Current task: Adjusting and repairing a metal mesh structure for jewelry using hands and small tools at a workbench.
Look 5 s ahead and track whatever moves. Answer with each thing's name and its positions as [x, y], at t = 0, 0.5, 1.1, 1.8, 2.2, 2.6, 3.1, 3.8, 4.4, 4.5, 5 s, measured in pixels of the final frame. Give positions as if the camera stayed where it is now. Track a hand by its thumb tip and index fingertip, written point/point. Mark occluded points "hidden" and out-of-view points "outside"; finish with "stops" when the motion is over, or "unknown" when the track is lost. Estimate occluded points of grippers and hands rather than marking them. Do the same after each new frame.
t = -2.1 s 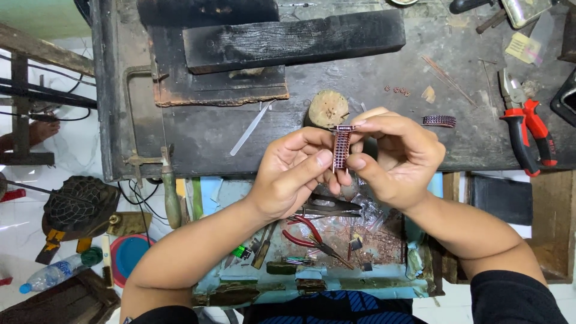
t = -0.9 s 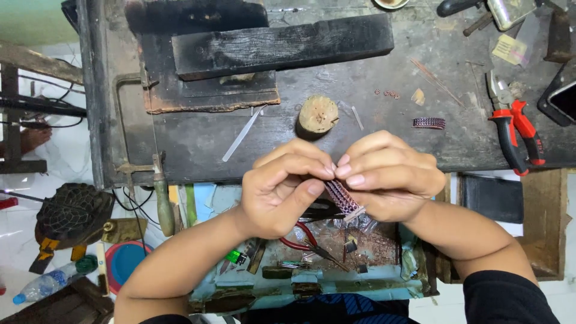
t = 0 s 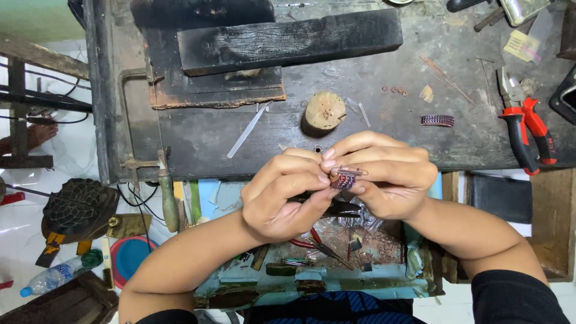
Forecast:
curved copper mesh piece with wire clip: [344, 179] [341, 180] [448, 98] [435, 110] [428, 118] [422, 122] [399, 150] [385, 154] [371, 149] [371, 149] [370, 153]
small round flux bowl: [400, 1] [400, 1] [400, 1] outside outside outside [282, 153] [288, 149] stops
thin red-handled applicator: hidden hidden outside hidden hidden hidden [283, 153] [281, 149] [280, 150] stops
left hand: [331, 191]/[324, 181] [329, 191]/[323, 182] [320, 136]/[319, 127] [419, 9]/outside [411, 5]/outside [381, 7]/outside [292, 175]/[273, 131] [261, 158]/[261, 148] [259, 154]/[263, 149] stops
right hand: [354, 187]/[338, 171] [352, 186]/[336, 171] [440, 112]/[429, 103] [445, 119]/[424, 105] [433, 124]/[418, 114] [429, 131]/[412, 119] [402, 163]/[386, 148] [388, 169]/[380, 159] [374, 165]/[374, 157] [375, 165]/[373, 157] [370, 169]/[367, 160]

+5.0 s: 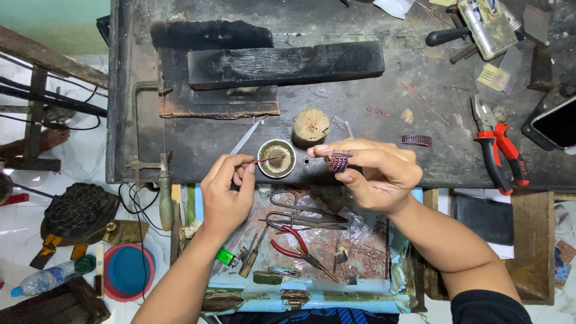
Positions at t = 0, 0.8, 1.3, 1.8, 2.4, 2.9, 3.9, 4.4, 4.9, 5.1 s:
curved copper mesh piece with wire clip: [339, 161] [337, 161] [336, 158] [333, 157] [338, 147] [326, 148] [317, 167] [316, 166] [314, 168] [313, 172]
thin red-handled applicator: [265, 160] [263, 160] [261, 161] [259, 167] [258, 165] [260, 163] [260, 164] [261, 164] [259, 165] [253, 163]
left hand: [247, 164]/[252, 161] [247, 164]/[252, 163] [244, 165]/[249, 166] [245, 172]/[244, 173] [251, 173]/[247, 177] [247, 167]/[251, 160] [256, 172]/[258, 171] [257, 171]/[260, 173] [256, 172]/[257, 173] [245, 167]/[249, 172]
right hand: [338, 174]/[338, 168] [334, 173]/[335, 165] [330, 169]/[334, 164] [327, 168]/[329, 160] [338, 156]/[334, 146] [319, 158]/[325, 150] [318, 175]/[325, 160] [324, 172]/[325, 149] [321, 174]/[316, 150] [318, 180]/[319, 159]

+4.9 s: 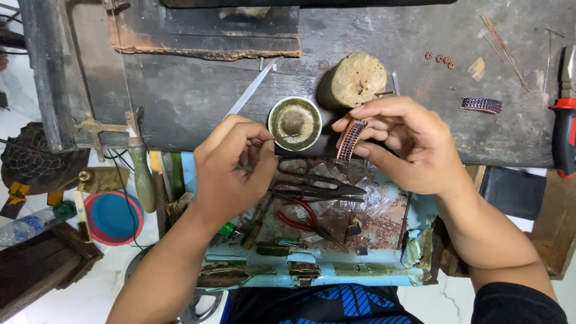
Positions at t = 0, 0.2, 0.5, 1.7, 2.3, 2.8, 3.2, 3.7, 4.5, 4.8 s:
curved copper mesh piece with wire clip: [350, 140] [351, 148] [349, 154] [337, 168] [338, 179] [332, 164] [341, 157] [341, 169] stops
thin red-handled applicator: [278, 139] [272, 137] [259, 159] [298, 190] [314, 199] [287, 181] [295, 179] [301, 191] [312, 180] [314, 180]
left hand: [269, 142]/[271, 144] [257, 138]/[261, 143] [253, 160]/[253, 163] [290, 195]/[291, 188] [305, 203]/[305, 197] [268, 191]/[272, 185] [273, 191]/[278, 184] [290, 199]/[298, 196] [309, 184]/[314, 179] [312, 182]/[314, 179]
right hand: [357, 148]/[357, 118] [354, 157]/[363, 132] [348, 163]/[366, 149] [345, 164]/[336, 149] [345, 169]/[326, 165] [350, 177]/[321, 144] [331, 172]/[320, 135] [333, 178]/[329, 162] [332, 186]/[337, 142] [332, 186]/[336, 140]

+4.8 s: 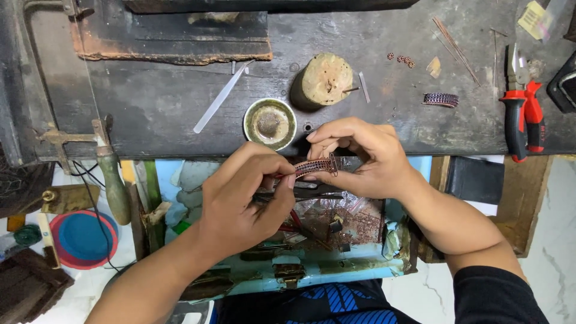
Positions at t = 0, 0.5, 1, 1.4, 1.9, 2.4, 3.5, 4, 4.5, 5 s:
curved copper mesh piece with wire clip: [315, 166] [314, 166] [314, 166] [314, 166] [313, 165] [313, 165] [306, 156] [306, 158] [304, 161] [301, 161]
thin red-handled applicator: [292, 176] [293, 175] [292, 175] [292, 172] [291, 174] [291, 175] [262, 136] [268, 156] [274, 168] [273, 167]
left hand: [291, 178]/[293, 175] [290, 176]/[294, 174] [290, 177]/[293, 173] [287, 172]/[292, 170] [285, 173]/[291, 172] [286, 175]/[292, 175] [251, 137]/[253, 145] [256, 154]/[258, 163] [280, 168]/[282, 170] [281, 168]/[284, 168]
right hand: [311, 182]/[312, 137] [309, 182]/[310, 140] [308, 181]/[310, 138] [310, 182]/[310, 139] [310, 176]/[310, 138] [309, 176]/[309, 138] [306, 168]/[308, 131] stops

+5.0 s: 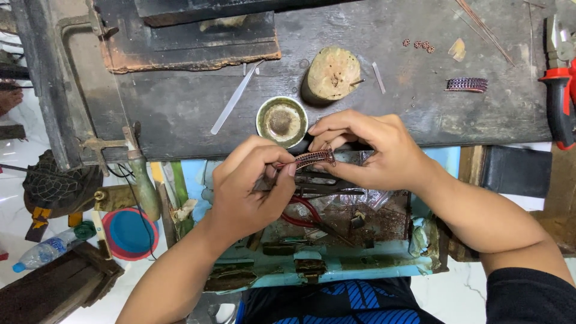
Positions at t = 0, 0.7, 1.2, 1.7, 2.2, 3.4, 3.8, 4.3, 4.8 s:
thin red-handled applicator: [283, 165] [283, 165] [283, 162] [281, 163] [284, 162] [269, 141] [271, 134] [273, 134] [283, 165]
left hand: [290, 165]/[293, 164] [290, 164]/[293, 163] [288, 163]/[292, 160] [285, 163]/[289, 160] [289, 163]/[291, 160] [259, 140]/[263, 146] [262, 135]/[264, 142] [263, 136]/[263, 144] [284, 163]/[288, 166]

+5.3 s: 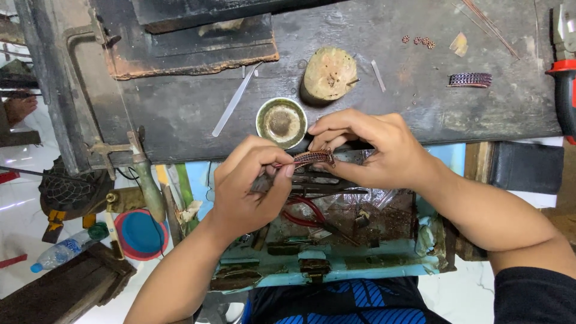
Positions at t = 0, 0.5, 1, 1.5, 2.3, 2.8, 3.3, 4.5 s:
thin red-handled applicator: [282, 166] [281, 165] [282, 165] [282, 165] [271, 136] [272, 136] [272, 151] [281, 165]
left hand: [287, 166]/[290, 163] [287, 167]/[289, 165] [287, 167]/[291, 165] [287, 167]/[291, 165] [261, 138]/[262, 145] [262, 138]/[262, 145] [262, 147]/[265, 155] [287, 165]/[290, 162]
right hand: [322, 162]/[313, 129] [322, 160]/[313, 129] [320, 162]/[315, 130] [320, 165]/[315, 131] [318, 166]/[315, 128] [316, 167]/[315, 128] [316, 167]/[314, 128] [316, 172]/[313, 131]

